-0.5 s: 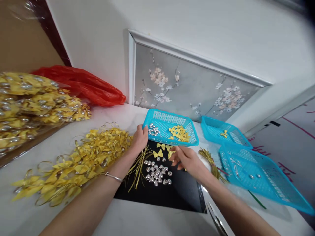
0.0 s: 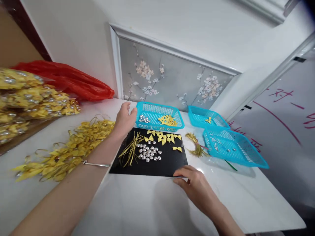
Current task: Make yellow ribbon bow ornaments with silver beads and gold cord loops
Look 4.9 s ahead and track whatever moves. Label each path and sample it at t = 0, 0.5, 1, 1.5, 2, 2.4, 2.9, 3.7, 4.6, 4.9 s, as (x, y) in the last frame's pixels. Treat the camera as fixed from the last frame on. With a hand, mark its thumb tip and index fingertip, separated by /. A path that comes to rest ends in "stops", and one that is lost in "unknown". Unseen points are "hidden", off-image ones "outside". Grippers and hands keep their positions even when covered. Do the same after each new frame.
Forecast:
yellow ribbon bow: (177, 149) (177, 149) (177, 149) (181, 147) (190, 149) (180, 213) outside outside (158, 222) (159, 223)
needle with yellow thread: hidden hidden hidden (210, 184) (253, 195) (201, 210) hidden hidden hidden hidden
left hand: (136, 109)/(132, 103) (131, 160)/(129, 148) (162, 184)/(162, 180) (186, 150)/(184, 143) (197, 155)/(195, 150) outside/(189, 235) (145, 233)/(153, 232) outside/(161, 230) outside outside
right hand: (178, 177)/(173, 177) (176, 177)/(174, 181) (184, 183)/(186, 191) (217, 190)/(207, 179) (266, 206)/(248, 191) outside/(191, 226) outside outside outside outside

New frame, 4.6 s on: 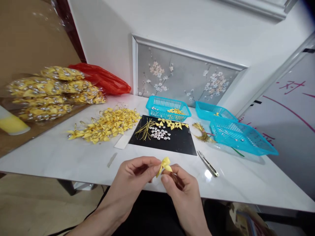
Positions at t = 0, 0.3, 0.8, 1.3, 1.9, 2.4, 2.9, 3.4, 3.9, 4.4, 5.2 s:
yellow ribbon bow: (164, 167) (165, 167) (160, 167) (157, 164) (154, 163) (155, 164) (159, 168) (158, 171) (159, 172) (159, 172) (160, 165)
needle with yellow thread: hidden hidden (163, 175) (170, 174) (160, 168) (163, 163) (164, 170) hidden hidden hidden hidden
left hand: (163, 165)/(162, 166) (163, 168)/(163, 167) (160, 165)/(162, 165) (157, 168)/(155, 163) (154, 169)/(153, 160) (156, 166)/(156, 160) (158, 170)/(158, 164) (157, 173)/(158, 168) (158, 174)/(158, 170) (157, 175)/(158, 170) (154, 170)/(165, 169)
right hand: (162, 173)/(159, 177) (163, 172)/(162, 179) (169, 174)/(164, 179) (182, 167)/(173, 169) (169, 168)/(161, 170) (174, 168)/(163, 164) (171, 171)/(162, 170) (168, 174)/(158, 176) (165, 175)/(158, 179) (165, 175)/(158, 177) (164, 171)/(156, 172)

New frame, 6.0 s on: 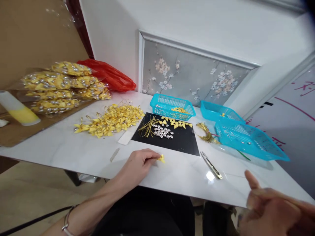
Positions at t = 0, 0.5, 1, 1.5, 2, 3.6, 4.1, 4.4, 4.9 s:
yellow ribbon bow: (161, 159) (161, 158) (161, 158) hidden hidden (161, 160) (164, 166) (168, 162) (172, 165)
needle with yellow thread: hidden hidden hidden (184, 164) (176, 167) hidden hidden hidden (174, 169)
silver bead: hidden hidden hidden (177, 153) (174, 164) hidden (161, 165) (163, 168) (165, 172)
left hand: (155, 157)/(163, 158) (172, 136)/(174, 137) (182, 136)/(182, 133) (181, 156)/(185, 150) (177, 166)/(174, 168) (158, 161)/(160, 163) (158, 166)/(161, 168) (161, 168)/(163, 171) (163, 172)/(168, 175)

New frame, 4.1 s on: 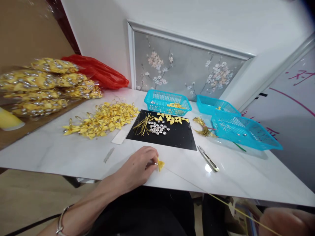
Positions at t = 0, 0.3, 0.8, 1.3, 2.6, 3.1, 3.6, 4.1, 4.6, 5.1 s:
yellow ribbon bow: (160, 165) (163, 160) (166, 163) (167, 165) (166, 166) (164, 170) (165, 173) (161, 171) (164, 173) (163, 186)
needle with yellow thread: hidden hidden (168, 168) (170, 169) (169, 170) (168, 174) (167, 176) (163, 174) (157, 187) (155, 195)
silver bead: (157, 164) (158, 166) (159, 171) (160, 172) (161, 173) (158, 171) (158, 173) (158, 175) (159, 176) (158, 185)
left hand: (153, 165)/(157, 167) (156, 167)/(158, 170) (157, 171)/(162, 174) (157, 170)/(164, 176) (154, 171)/(163, 177) (155, 169)/(166, 170) (155, 171)/(164, 179) (149, 171)/(160, 176) (156, 174)/(162, 172) (160, 187)/(159, 163)

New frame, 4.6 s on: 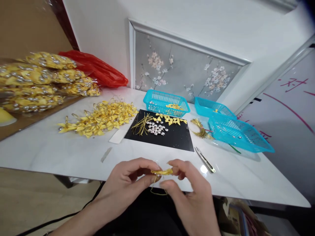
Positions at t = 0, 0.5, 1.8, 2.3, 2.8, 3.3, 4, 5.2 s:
yellow ribbon bow: (163, 172) (163, 185) (160, 178) (159, 173) (161, 172) (160, 167) (155, 163) (154, 155)
needle with yellow thread: (156, 187) (154, 195) (183, 154) hidden hidden hidden (192, 152) (183, 147)
silver bead: (157, 176) (158, 185) (157, 181) (155, 178) (158, 178) (155, 171) (155, 167) (153, 158)
left hand: (155, 174)/(161, 172) (160, 186)/(158, 163) (160, 185)/(157, 177) (153, 174)/(158, 167) (154, 172)/(159, 174) (150, 159)/(152, 157) (157, 160)/(158, 161) (135, 120)/(138, 122)
right hand: (169, 172)/(169, 167) (162, 171)/(166, 176) (186, 154)/(184, 155) (163, 173)/(164, 184) (165, 173)/(162, 183) (169, 176)/(162, 182) (199, 164)/(190, 154) (187, 153)/(181, 147)

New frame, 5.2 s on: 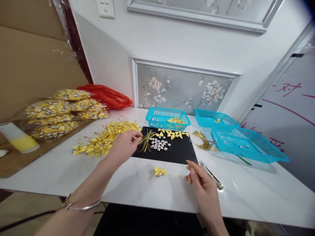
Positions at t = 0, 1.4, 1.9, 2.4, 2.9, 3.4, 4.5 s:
needle with yellow thread: (187, 162) (181, 166) (179, 160) hidden hidden hidden hidden
gold cord piece: hidden (142, 136) (141, 134) (168, 154) (173, 170) (177, 169) (168, 190)
left hand: (140, 138)/(144, 140) (145, 132)/(143, 128) (142, 120)/(140, 117) (159, 156)/(164, 157) (164, 165)/(170, 168) (165, 173)/(166, 172) (172, 192)/(165, 208)
right hand: (191, 168)/(186, 162) (185, 173)/(182, 167) (183, 164)/(178, 160) (172, 156)/(165, 158) (185, 166)/(179, 171) (180, 171)/(175, 173) (177, 187)/(164, 170)

